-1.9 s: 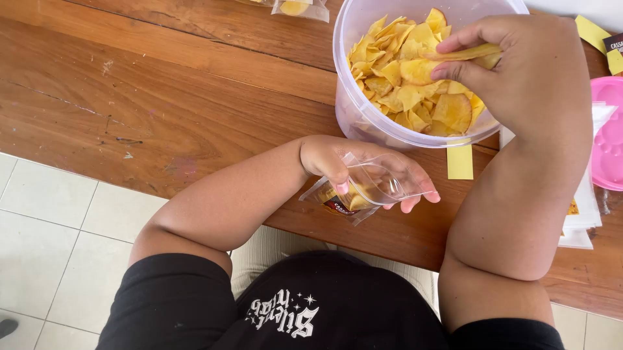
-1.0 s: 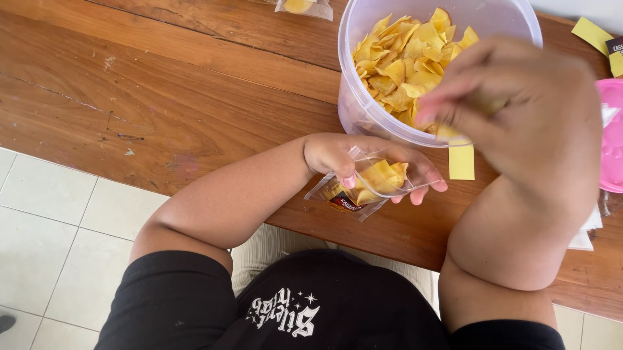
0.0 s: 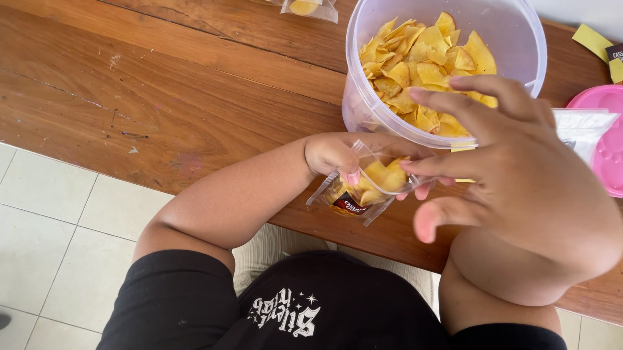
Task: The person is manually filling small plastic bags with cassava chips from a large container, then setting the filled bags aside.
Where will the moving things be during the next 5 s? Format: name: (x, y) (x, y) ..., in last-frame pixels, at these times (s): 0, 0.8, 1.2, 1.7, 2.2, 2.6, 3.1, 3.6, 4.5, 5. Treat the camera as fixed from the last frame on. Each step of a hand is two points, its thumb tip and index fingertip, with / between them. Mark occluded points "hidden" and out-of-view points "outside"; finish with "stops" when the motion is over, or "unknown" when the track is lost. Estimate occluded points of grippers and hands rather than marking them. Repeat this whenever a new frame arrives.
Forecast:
clear labeled cassava chip bag: (368, 182) (359, 188) (394, 201) (392, 195) (390, 180) (386, 174) (385, 174) (380, 175) (376, 180) (374, 181)
pinch of yellow cassava chips: hidden hidden hidden hidden (459, 99) (449, 137) (403, 165) hidden hidden hidden
left hand: (356, 185)/(441, 183) (354, 190)/(412, 177) (351, 206)/(413, 209) (353, 195)/(418, 201) (363, 186)/(421, 193) (365, 179)/(426, 181) (366, 176)/(430, 179) (361, 180)/(430, 179) (380, 161)/(419, 181) (375, 161)/(412, 183)
right hand: (415, 229)/(408, 176) (376, 214)/(382, 208) (469, 82)/(447, 65) (429, 155)/(416, 135) (456, 107)/(456, 76) (457, 144)/(478, 103) (434, 143)/(429, 133) (412, 239)/(401, 194) (442, 220)/(411, 166) (462, 232)/(410, 199)

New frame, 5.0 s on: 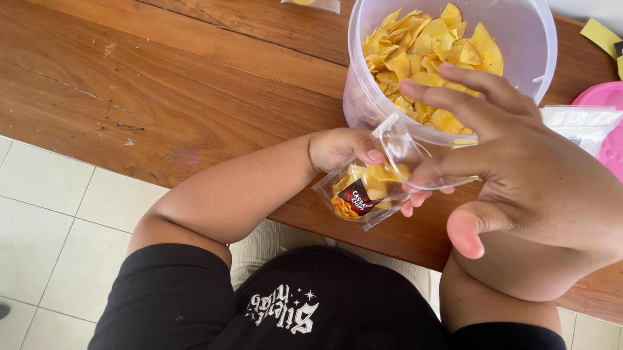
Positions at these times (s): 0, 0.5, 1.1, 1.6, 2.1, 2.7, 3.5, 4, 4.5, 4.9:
clear labeled cassava chip bag: (376, 180) (376, 177) (393, 194) (390, 203) (392, 198) (387, 182) (371, 195) (369, 194) (373, 190) (371, 196)
yellow cassava chip: hidden hidden hidden hidden (436, 100) (416, 141) (389, 193) hidden hidden hidden
left hand: (377, 159)/(414, 182) (383, 161)/(416, 184) (362, 207)/(440, 212) (359, 214)/(433, 224) (360, 209)/(433, 219) (370, 189)/(443, 194) (378, 177)/(406, 198) (377, 174)/(400, 203) (378, 174)/(403, 203) (385, 186)/(399, 210)
right hand: (466, 236)/(412, 199) (413, 220)/(414, 193) (500, 63)/(460, 71) (435, 147)/(412, 131) (446, 107)/(449, 85) (444, 121)/(412, 88) (424, 188)/(422, 172) (403, 191)/(383, 171) (413, 169)/(401, 113) (391, 212)/(370, 118)

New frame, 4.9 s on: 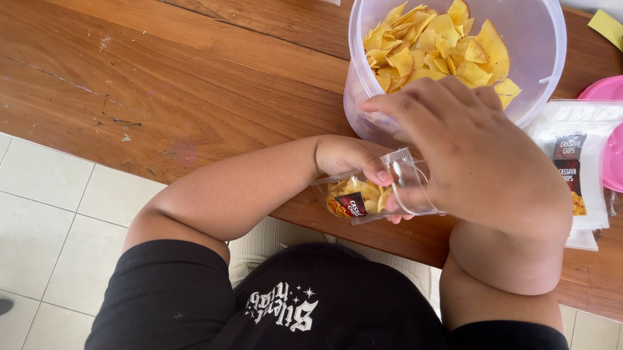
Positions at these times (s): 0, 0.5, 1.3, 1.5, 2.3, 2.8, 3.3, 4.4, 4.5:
clear labeled cassava chip bag: (373, 192) (387, 202) (389, 187) (388, 182) (370, 197) (375, 192) (372, 194) (382, 217) (381, 215)
yellow cassava chip: hidden hidden (431, 116) (458, 110) hidden hidden hidden hidden hidden
left hand: (387, 182)/(401, 206) (364, 209)/(435, 227) (378, 196)/(449, 196) (381, 187)/(452, 187) (370, 191)/(411, 214) (371, 185)/(406, 208) (376, 189)/(409, 211) (343, 224)/(422, 246) (344, 222)/(423, 245)
right hand: (393, 208)/(373, 112) (433, 119)/(425, 54) (438, 131)/(421, 86) (459, 102)/(458, 74) (416, 154)/(420, 164) (401, 161)/(401, 173) (420, 193)/(406, 183) (414, 166)/(405, 134) (414, 164)/(416, 133)

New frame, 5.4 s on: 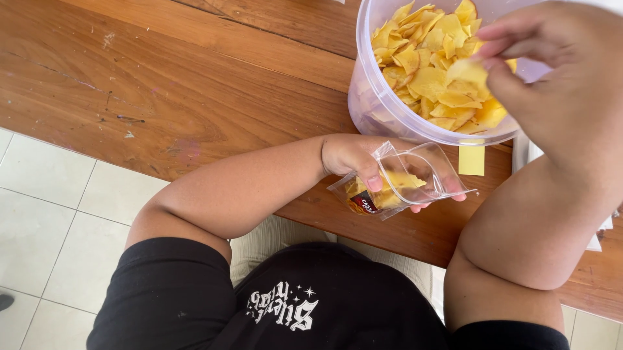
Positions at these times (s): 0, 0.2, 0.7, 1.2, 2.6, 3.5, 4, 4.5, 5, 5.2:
clear labeled cassava chip bag: (391, 184) (388, 181) (391, 188) (433, 167) (568, 111) (558, 117) (556, 116) (565, 87) (486, 109) (484, 111)
yellow cassava chip: (468, 74) (467, 115) hidden hidden hidden hidden hidden hidden hidden hidden
left hand: (375, 192)/(454, 193) (378, 185)/(461, 189) (390, 176)/(453, 190) (439, 205)/(444, 146) (601, 97)/(598, 81) (585, 64)/(566, 77) (573, 88)/(569, 61) (567, 26)/(594, 31) (571, 83)/(575, 31) (586, 31)/(578, 28)
right hand: (488, 56)/(484, 35) (498, 100)/(520, 90) (449, 240)/(452, 149) (468, 177)/(468, 181) outside outside outside (500, 176)/(593, 6) (417, 158)/(480, 85) (424, 168)/(485, 68)

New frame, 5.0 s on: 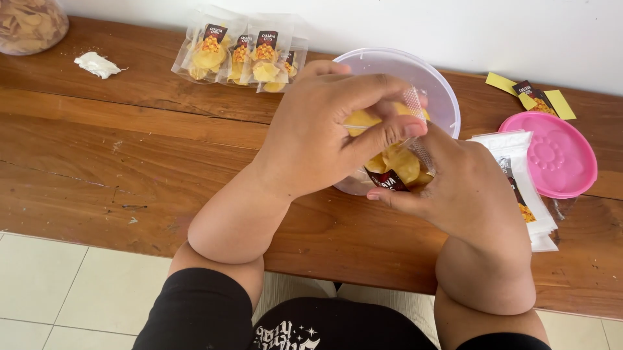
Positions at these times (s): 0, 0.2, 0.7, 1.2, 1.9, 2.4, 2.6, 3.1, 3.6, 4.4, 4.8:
clear labeled cassava chip bag: (397, 151) (392, 152) (481, 158) (494, 168) (245, 32) (239, 30) (230, 35) (223, 49) stops
empty clear labeled bag: (516, 185) (516, 185) (516, 185) (516, 185) (516, 185) (516, 185) (516, 185) (516, 185) (516, 185) (514, 188) (556, 112)
left hand: (416, 128)/(413, 102) (401, 105)/(404, 103) (435, 151)/(431, 95) (495, 209)/(467, 136) (204, 49)/(196, 34) (227, 69)/(218, 53) (228, 67)/(223, 55) (219, 78)/(216, 81) (398, 272)/(387, 262) (483, 251)/(491, 204) (461, 175)/(412, 109)
right hand: (369, 195)/(398, 137) (375, 201)/(396, 126) (465, 224)/(479, 137) (482, 201)/(518, 124) (216, 55)/(258, 33) (228, 46)/(264, 30) (225, 51)/(256, 34) (230, 133)/(235, 118) (453, 215)/(459, 208) (540, 198)/(555, 200) outside

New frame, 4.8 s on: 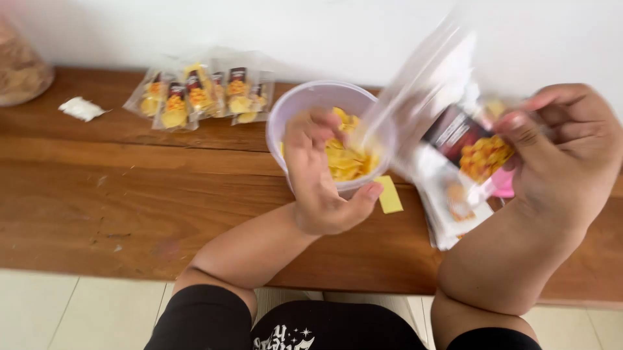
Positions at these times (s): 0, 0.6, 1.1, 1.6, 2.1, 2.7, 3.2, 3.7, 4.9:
empty clear labeled bag: (448, 126) (348, 134) (348, 133) (343, 133) (356, 120) (347, 81) (356, 76) (387, 67) (357, 136)
left hand: (373, 180)/(329, 134) (378, 176)/(349, 84) (374, 170)/(350, 84) (372, 158)/(346, 84) (384, 180)/(362, 70) (346, 115)/(322, 81) (341, 127)/(344, 96) (348, 114)/(348, 70) (362, 157)/(364, 85)
right hand: (503, 108)/(530, 107) (369, 184)/(356, 140) (375, 170)/(353, 142) (362, 154)/(350, 144) (356, 112)/(350, 100) (359, 107)/(379, 92) (364, 124)/(351, 78) (354, 104)/(353, 114) (370, 128)/(388, 150)

